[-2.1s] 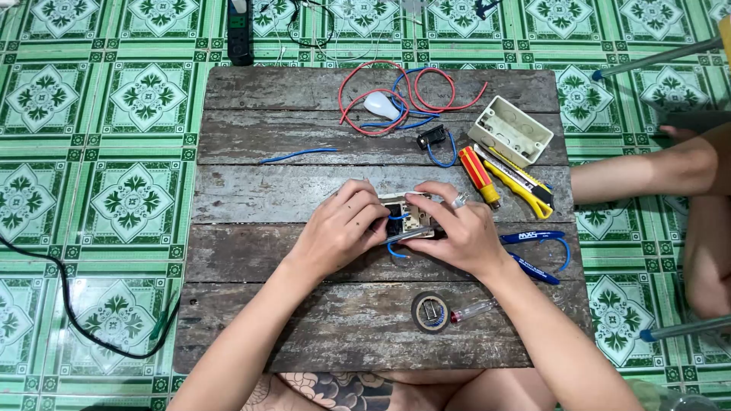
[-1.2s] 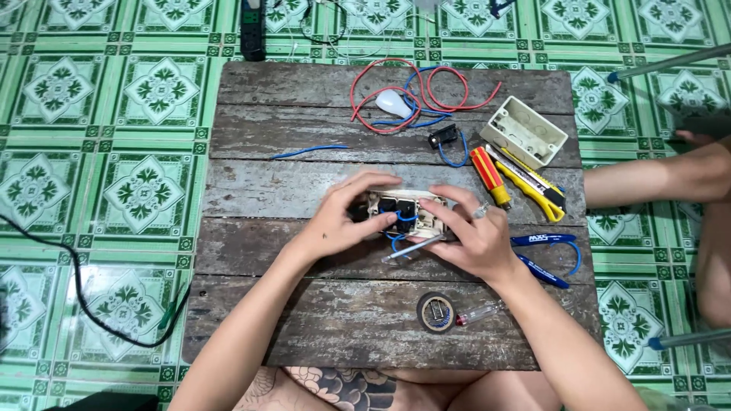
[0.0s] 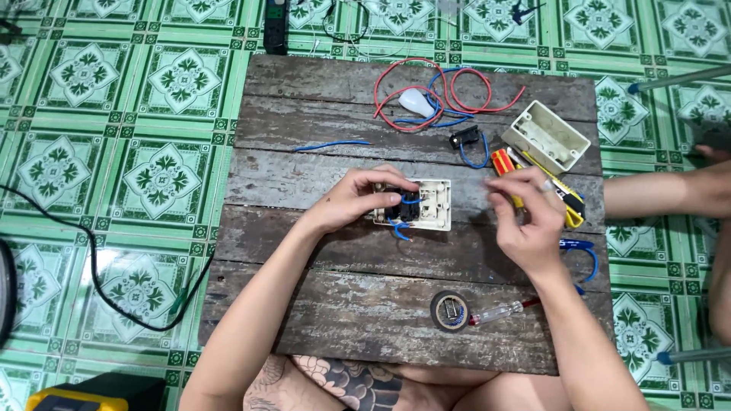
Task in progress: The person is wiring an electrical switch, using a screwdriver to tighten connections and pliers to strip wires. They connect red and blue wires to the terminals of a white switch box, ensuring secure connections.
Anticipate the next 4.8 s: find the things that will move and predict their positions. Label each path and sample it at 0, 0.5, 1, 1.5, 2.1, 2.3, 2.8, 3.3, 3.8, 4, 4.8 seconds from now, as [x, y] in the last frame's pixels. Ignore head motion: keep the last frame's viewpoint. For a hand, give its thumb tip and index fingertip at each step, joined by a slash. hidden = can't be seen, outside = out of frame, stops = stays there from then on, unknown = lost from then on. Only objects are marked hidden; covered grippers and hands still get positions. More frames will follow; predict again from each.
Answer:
white switch plate with blue wires: [411, 204] [414, 210] [415, 208] [416, 208] [418, 211] [417, 211] [411, 221] [412, 221] [408, 221] stops
metal screwdriver shaft: [509, 190] [458, 202] [455, 204] [455, 204] [457, 206] [457, 205] [446, 207] [443, 208] [440, 205] [438, 206] [439, 213]
left hand: [402, 201]/[415, 187] [410, 216]/[421, 199] [413, 217]/[424, 199] [415, 217]/[425, 202] [416, 218]/[427, 205] [415, 213]/[426, 203] [413, 207]/[419, 195] [413, 205]/[418, 202] [410, 210]/[415, 206] stops
right hand: [490, 189]/[489, 183] [472, 201]/[472, 203] [472, 200]/[470, 207] [469, 203]/[468, 205] [467, 202]/[467, 209] [466, 203]/[466, 209] [453, 208]/[453, 210] [449, 209]/[448, 210] [451, 207]/[449, 211] [450, 206]/[449, 210] [447, 214]/[449, 217]

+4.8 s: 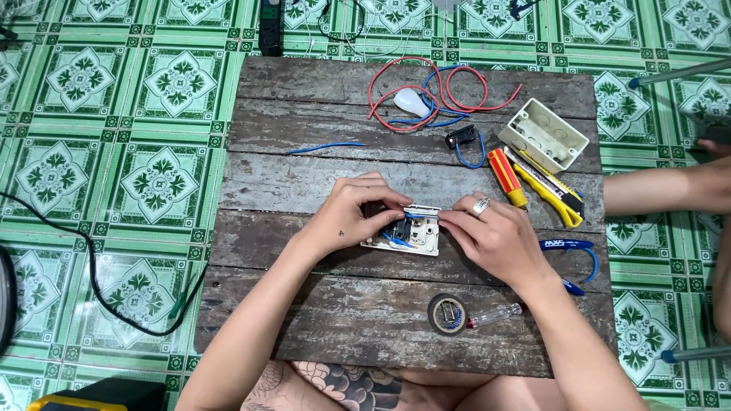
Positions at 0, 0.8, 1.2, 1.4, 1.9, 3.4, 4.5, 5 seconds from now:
left hand: [404, 214]/[411, 206] [398, 216]/[409, 213] [395, 214]/[405, 216] [400, 213]/[415, 218] [396, 215]/[427, 201] [399, 215]/[419, 195] stops

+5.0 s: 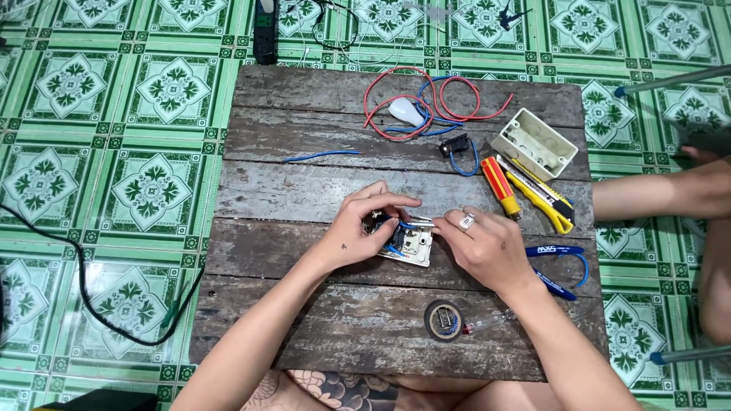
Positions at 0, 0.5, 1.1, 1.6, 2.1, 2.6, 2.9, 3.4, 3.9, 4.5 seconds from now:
white switch plate with blue wires: [400, 239] [399, 238] [400, 238] [399, 237] [400, 237] [402, 238] [405, 239] [412, 238] [421, 236] [412, 237]
left hand: [396, 223]/[416, 206] [395, 222]/[416, 204] [395, 222]/[417, 202] [394, 223]/[418, 200] [395, 222]/[419, 199] [395, 223]/[418, 188] [394, 222]/[419, 186] [398, 222]/[421, 189] [399, 223]/[421, 195] [397, 220]/[413, 183]

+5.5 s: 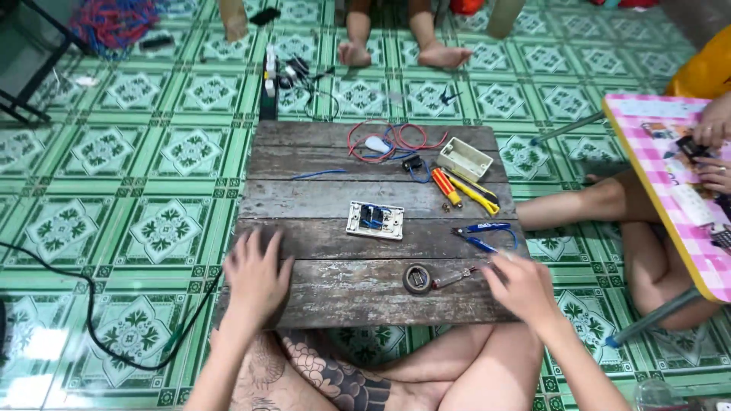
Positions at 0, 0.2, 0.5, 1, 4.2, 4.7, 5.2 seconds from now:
metal screwdriver shaft: [484, 288] [505, 308] [493, 297] [467, 248] [541, 314] [534, 309] [525, 304]
low wooden table: [375, 213] [378, 215] [375, 210] [360, 181] [374, 234] [374, 263] [374, 296]
left hand: [292, 263]/[283, 236] [279, 291]/[257, 264] [270, 283]/[255, 267] [255, 237]/[226, 220] [215, 334]/[210, 322] unknown
right hand: [478, 268]/[486, 269] [498, 301]/[508, 312] [490, 294]/[496, 300] [472, 255]/[476, 259] [520, 306]/[526, 302] unknown

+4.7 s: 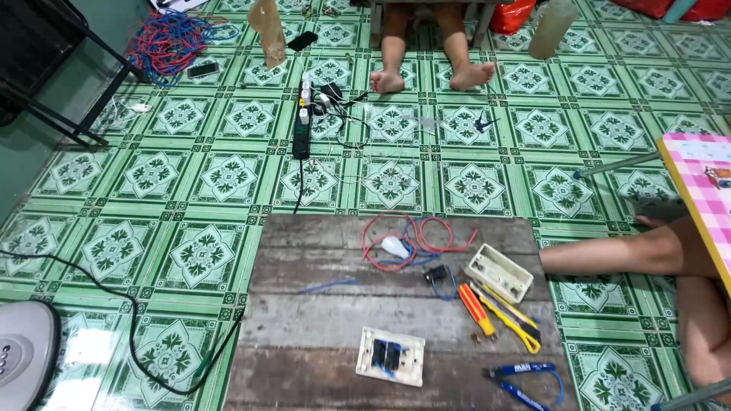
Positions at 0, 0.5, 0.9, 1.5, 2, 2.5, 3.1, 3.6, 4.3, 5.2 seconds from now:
white switch plate with blue wires: [391, 356] [391, 356] [412, 306] [440, 258] [448, 254] [458, 256] [455, 254] [453, 256] [454, 250] [450, 259]
metal screwdriver shaft: [561, 374] [550, 372] [540, 371] [498, 303] [478, 307] stops
low wooden table: [394, 299] [392, 336] stops

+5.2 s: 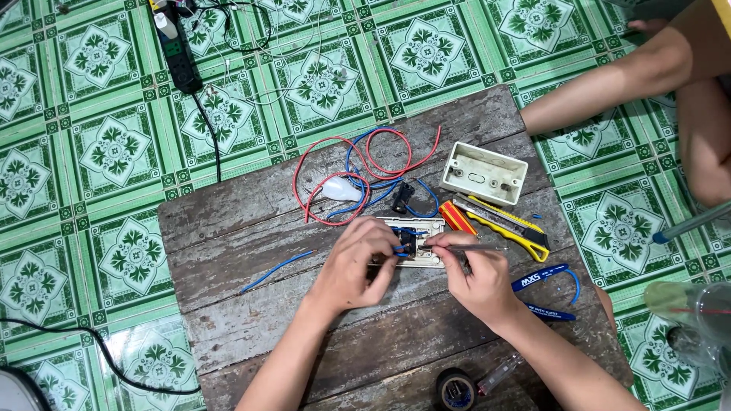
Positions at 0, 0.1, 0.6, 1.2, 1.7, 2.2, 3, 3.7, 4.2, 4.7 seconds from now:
metal screwdriver shaft: [463, 248] [465, 248] [464, 251] [463, 252] [464, 252] [463, 253] [464, 253] [481, 244] [485, 255] [481, 247]
left hand: [394, 260]/[395, 256] [396, 258]/[393, 247] [407, 256]/[409, 249] [403, 256]/[406, 246] [408, 254]/[400, 253] [407, 255]/[405, 253] [412, 260]/[410, 260] [413, 271]/[414, 228] [419, 280]/[386, 247] [414, 273]/[378, 257]
right hand: [436, 244]/[434, 245] [437, 244]/[433, 245] [437, 247]/[431, 245] [436, 247]/[432, 245] [437, 247]/[433, 247] [436, 248]/[431, 248] [436, 249]/[431, 249] [466, 240]/[451, 242] [465, 255]/[474, 250] [470, 250]/[479, 242]

